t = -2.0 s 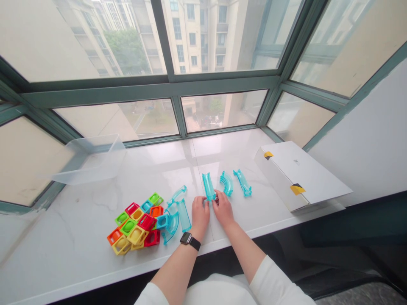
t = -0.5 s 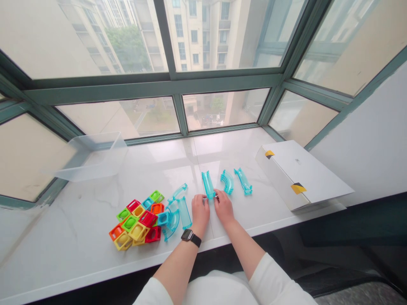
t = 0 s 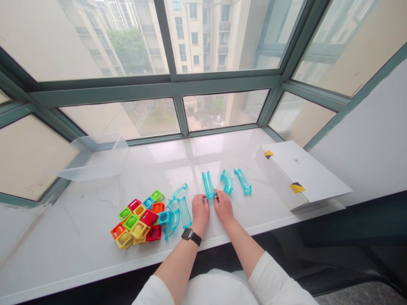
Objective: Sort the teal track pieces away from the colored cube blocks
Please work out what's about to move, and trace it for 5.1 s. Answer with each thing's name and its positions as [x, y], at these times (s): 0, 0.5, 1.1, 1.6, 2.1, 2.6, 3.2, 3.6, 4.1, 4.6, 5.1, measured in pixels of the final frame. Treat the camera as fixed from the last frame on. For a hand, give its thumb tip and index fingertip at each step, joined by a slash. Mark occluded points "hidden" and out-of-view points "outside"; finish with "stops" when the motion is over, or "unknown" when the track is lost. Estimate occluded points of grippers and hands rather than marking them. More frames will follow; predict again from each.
straight teal track piece: [184, 212] [184, 212] [184, 212] [186, 213] [194, 210] [194, 208] [193, 209] [191, 209] [220, 190] [219, 181] [210, 184]
left hand: [205, 200]/[207, 199] [208, 203]/[204, 193] [176, 241]/[176, 251] [176, 241]/[177, 250] [187, 239]/[189, 233] [193, 223]/[195, 227] [192, 225]/[196, 224] [193, 225]/[196, 231] [197, 228]/[200, 226] [200, 211]/[199, 204] [204, 205]/[204, 200]
right hand: [217, 198]/[213, 191] [217, 200]/[215, 190] [215, 217]/[213, 212] [193, 227]/[188, 225] [201, 225]/[197, 223] [199, 229]/[192, 219] [201, 227]/[193, 206] [201, 228]/[192, 225] [226, 208]/[221, 204] [224, 197]/[219, 193] [216, 194]/[210, 191]

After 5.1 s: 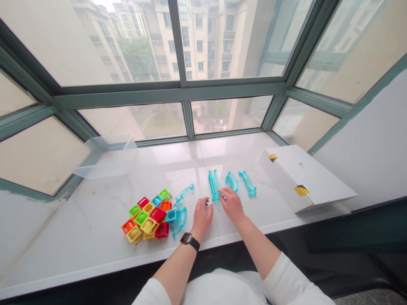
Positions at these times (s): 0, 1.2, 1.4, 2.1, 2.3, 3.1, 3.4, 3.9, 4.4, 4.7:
left hand: [210, 205]/[210, 200] [210, 204]/[212, 203] [210, 205]/[213, 205] [210, 204]/[214, 205] [210, 204]/[214, 205] [210, 205]/[211, 199] [209, 205]/[211, 202] [189, 223]/[191, 223] [177, 222]/[178, 218] [178, 220]/[177, 221]
right hand: [222, 194]/[216, 191] [221, 195]/[216, 191] [221, 195]/[216, 190] [221, 194]/[216, 188] [221, 195]/[217, 186] [222, 197]/[220, 187] [219, 215]/[215, 214] stops

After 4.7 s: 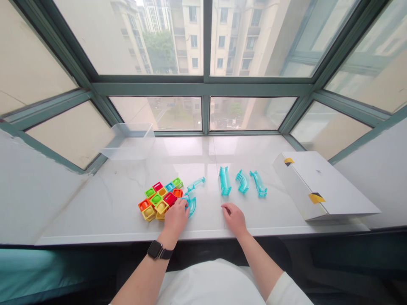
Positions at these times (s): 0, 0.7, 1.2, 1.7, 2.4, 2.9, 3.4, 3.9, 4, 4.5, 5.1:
curved teal track piece: [190, 204] [188, 206] [187, 207] [192, 208] [209, 210] [215, 214] [217, 216] [217, 194] [221, 193] [261, 190] [253, 175]
left hand: [187, 207]/[187, 208] [187, 207]/[184, 206] [182, 212]/[183, 204] [189, 209]/[189, 205] [206, 217]/[201, 200] [211, 221]/[212, 225] [213, 222]/[209, 231] [214, 208]/[215, 212] [220, 208]/[221, 212] stops
right hand: [226, 209]/[222, 208] [226, 209]/[221, 208] [225, 209]/[222, 208] [204, 213]/[202, 204] [212, 214]/[210, 208] [217, 208]/[216, 211] [219, 207]/[216, 210] [219, 218]/[215, 210] [225, 215]/[220, 210] [261, 205]/[259, 203] [253, 189]/[249, 186]

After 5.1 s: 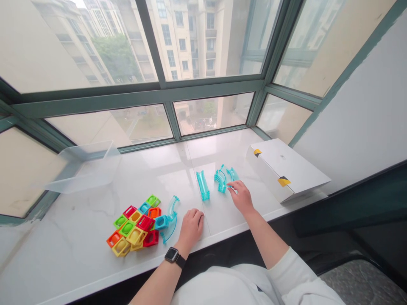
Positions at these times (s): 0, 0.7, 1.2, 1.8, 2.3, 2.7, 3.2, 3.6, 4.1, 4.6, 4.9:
curved teal track piece: [228, 175] [221, 177] [221, 176] [221, 176] stops
curved teal track piece: [173, 205] [173, 205] [173, 205] [173, 205] [173, 205] [173, 205] [173, 205] [177, 203] [193, 218] stops
left hand: [201, 217]/[205, 218] [201, 217]/[204, 218] [201, 217]/[205, 218] [201, 216]/[204, 218] [200, 216]/[203, 219] [200, 216]/[202, 220] [178, 211]/[176, 201] [176, 205]/[173, 201] [194, 224]/[196, 211] [191, 216]/[191, 215] [190, 215]/[189, 218]
right hand: [230, 188]/[226, 186] [225, 186]/[221, 183] [226, 187]/[221, 184] [226, 188]/[222, 181] [221, 209]/[218, 204] [211, 217]/[208, 218] [212, 217]/[209, 219] [213, 218]/[209, 219] [210, 215]/[207, 214] [207, 216]/[207, 220] [204, 218]/[208, 225]

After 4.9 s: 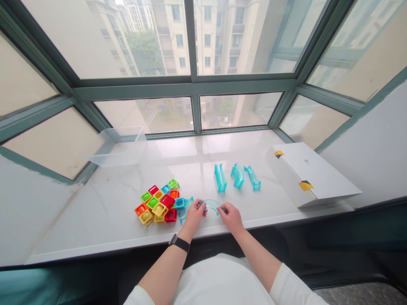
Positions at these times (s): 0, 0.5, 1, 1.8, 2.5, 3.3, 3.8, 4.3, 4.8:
curved teal track piece: [212, 204] [211, 204] [211, 207] [234, 184] [242, 167] stops
right hand: [218, 207]/[221, 214] [223, 209]/[220, 202] [223, 216]/[217, 213] [244, 197]/[241, 195] [246, 179]/[244, 177] [244, 180]/[241, 178] [244, 179]/[241, 178] [244, 181]/[242, 177] [244, 181]/[244, 174]

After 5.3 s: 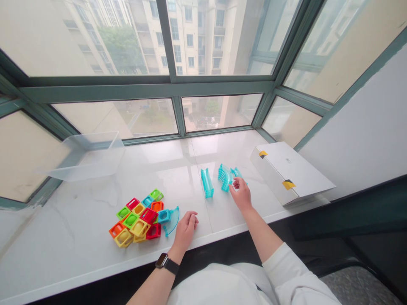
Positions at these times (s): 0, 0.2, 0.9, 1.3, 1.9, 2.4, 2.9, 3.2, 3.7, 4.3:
left hand: [194, 215]/[198, 216] [194, 215]/[198, 216] [194, 215]/[198, 216] [194, 215]/[198, 216] [194, 215]/[198, 216] [194, 215]/[198, 216] [194, 214]/[198, 216] [194, 214]/[198, 216] [197, 217]/[199, 222] [175, 235]/[178, 236]
right hand: [231, 185]/[233, 180] [231, 185]/[232, 184] [230, 185]/[232, 188] [230, 186]/[232, 188] [230, 185]/[232, 186] [231, 185]/[233, 180] [232, 184]/[230, 182] [233, 186]/[232, 180] [215, 216]/[210, 214] [214, 217]/[211, 219]

